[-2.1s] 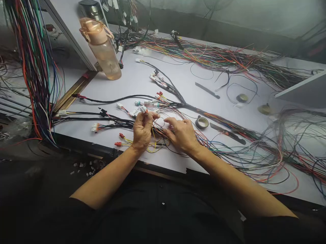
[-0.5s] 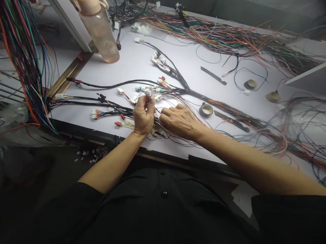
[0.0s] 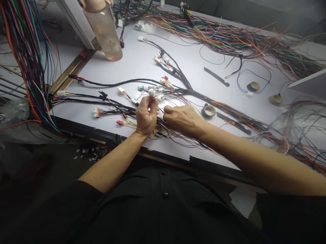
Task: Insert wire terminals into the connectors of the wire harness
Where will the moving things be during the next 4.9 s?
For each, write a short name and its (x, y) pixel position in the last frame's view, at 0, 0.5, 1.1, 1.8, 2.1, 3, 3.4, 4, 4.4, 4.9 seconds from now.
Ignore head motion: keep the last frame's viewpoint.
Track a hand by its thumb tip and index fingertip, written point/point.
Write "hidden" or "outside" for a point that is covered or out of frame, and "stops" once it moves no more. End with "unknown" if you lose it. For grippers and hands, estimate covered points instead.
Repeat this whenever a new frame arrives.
wire harness branch with white connector: (153, 100) (150, 99) (153, 102) (154, 101) (155, 101) (156, 104) (161, 103) (158, 106) (154, 110) (153, 111)
left hand: (157, 100)/(156, 101) (156, 98)/(154, 100) (158, 99)/(156, 101) (159, 99)/(157, 100) (159, 99)/(158, 99) (160, 99)/(162, 103) (170, 111)/(169, 103) (168, 115)/(168, 117) (165, 117)/(167, 118) (163, 118)/(164, 117)
right hand: (168, 117)/(168, 121) (171, 121)/(171, 124) (175, 130)/(172, 126) (169, 118)/(168, 113) (178, 124)/(174, 120) (162, 119)/(163, 118) (163, 118)/(162, 121) (185, 120)/(181, 115) (182, 129)/(178, 125) (188, 131)/(185, 128)

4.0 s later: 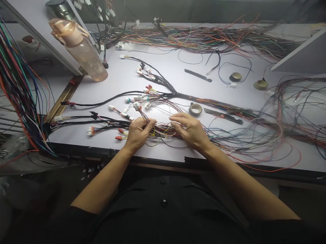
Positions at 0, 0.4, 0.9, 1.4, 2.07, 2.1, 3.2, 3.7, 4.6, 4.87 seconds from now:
wire harness branch with white connector: (143, 115) (141, 120) (139, 121) (138, 123) (137, 122) (137, 122) (141, 121) (139, 119) (133, 123) (141, 115)
left hand: (155, 122)/(156, 123) (152, 125)/(155, 125) (150, 126)/(153, 124) (149, 127)/(152, 125) (149, 126)/(151, 124) (149, 126)/(151, 124) (151, 125)/(154, 127) (144, 121)/(144, 120) (132, 113)/(130, 114) (148, 119)/(147, 114)
right hand: (171, 123)/(167, 120) (170, 133)/(166, 130) (176, 134)/(173, 131) (176, 131)/(173, 128) (175, 131)/(176, 132) (174, 131)/(175, 132) (152, 131)/(154, 125) (151, 129)/(152, 130) stops

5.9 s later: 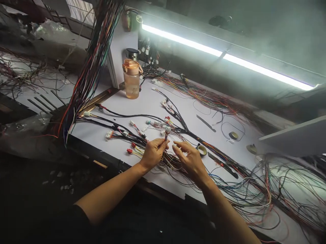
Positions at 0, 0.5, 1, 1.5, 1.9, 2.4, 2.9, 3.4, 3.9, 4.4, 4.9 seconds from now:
wire harness branch with white connector: (166, 136) (170, 138) (169, 137) (169, 136) (173, 137) (170, 136) (171, 136) (173, 136) (174, 136) (172, 137) (173, 139)
black tape roll: (202, 150) (202, 150) (202, 150) (202, 150) (202, 150) (200, 149) (200, 147) (203, 153) (175, 146) (174, 147) (171, 143)
right hand: (171, 148)/(170, 144) (167, 138)/(162, 138) (166, 139)/(162, 141) (170, 137)/(165, 142) (172, 134)/(165, 137) (202, 147)/(202, 149) (207, 149)/(204, 147) (213, 156)/(212, 153) (179, 148)/(178, 147) (177, 150)/(177, 149) (175, 148)/(174, 146)

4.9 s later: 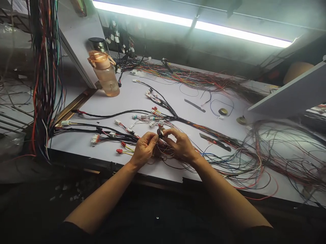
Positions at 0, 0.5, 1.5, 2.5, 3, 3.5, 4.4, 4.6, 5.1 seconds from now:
wire harness branch with white connector: (160, 130) (158, 129) (157, 131) (153, 134) (153, 136) (161, 135) (156, 132) (156, 135) (158, 135)
black tape roll: (161, 134) (158, 143) (151, 143) (160, 148) (156, 141) (154, 145) (165, 142) (162, 140) (163, 139)
left hand: (159, 137)/(159, 139) (159, 137)/(155, 138) (158, 149)/(157, 142) (160, 136)/(159, 139) (157, 139)/(158, 138) (166, 136)/(162, 140) (158, 132)/(157, 134) (158, 134)/(158, 136) (161, 132)/(160, 136)
right hand: (164, 138)/(163, 136) (159, 137)/(159, 140) (160, 135)/(159, 139) (163, 144)/(162, 143) (164, 143)/(164, 134) (154, 147)/(159, 145) (169, 141)/(169, 140) (167, 142)/(165, 138) (166, 144)/(168, 137)

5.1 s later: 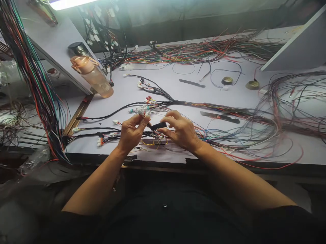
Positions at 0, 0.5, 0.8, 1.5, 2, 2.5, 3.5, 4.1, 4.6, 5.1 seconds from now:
wire harness branch with white connector: (148, 123) (147, 123) (149, 121) (155, 125) (153, 117) (151, 120) (148, 121) (149, 128) (160, 125) (166, 120)
black tape roll: (159, 126) (158, 126) (161, 128) (155, 130) (149, 132) (154, 135) (162, 133) (157, 124) hidden hidden
left hand: (149, 119)/(150, 123) (149, 120)/(150, 123) (156, 128)/(154, 125) (157, 128)/(157, 128) (158, 122)/(156, 122) (153, 119)/(152, 119) (154, 128)/(153, 130) (154, 133)/(155, 133) (157, 127)/(157, 128) (160, 125)/(160, 126)
right hand: (159, 130)/(160, 123) (160, 129)/(162, 125) (161, 132)/(163, 127) (158, 129)/(155, 125) (154, 139)/(156, 129) (156, 128)/(157, 129) (158, 140)/(159, 131) (158, 128)/(159, 128) (158, 133)/(159, 131) (159, 128)/(162, 128)

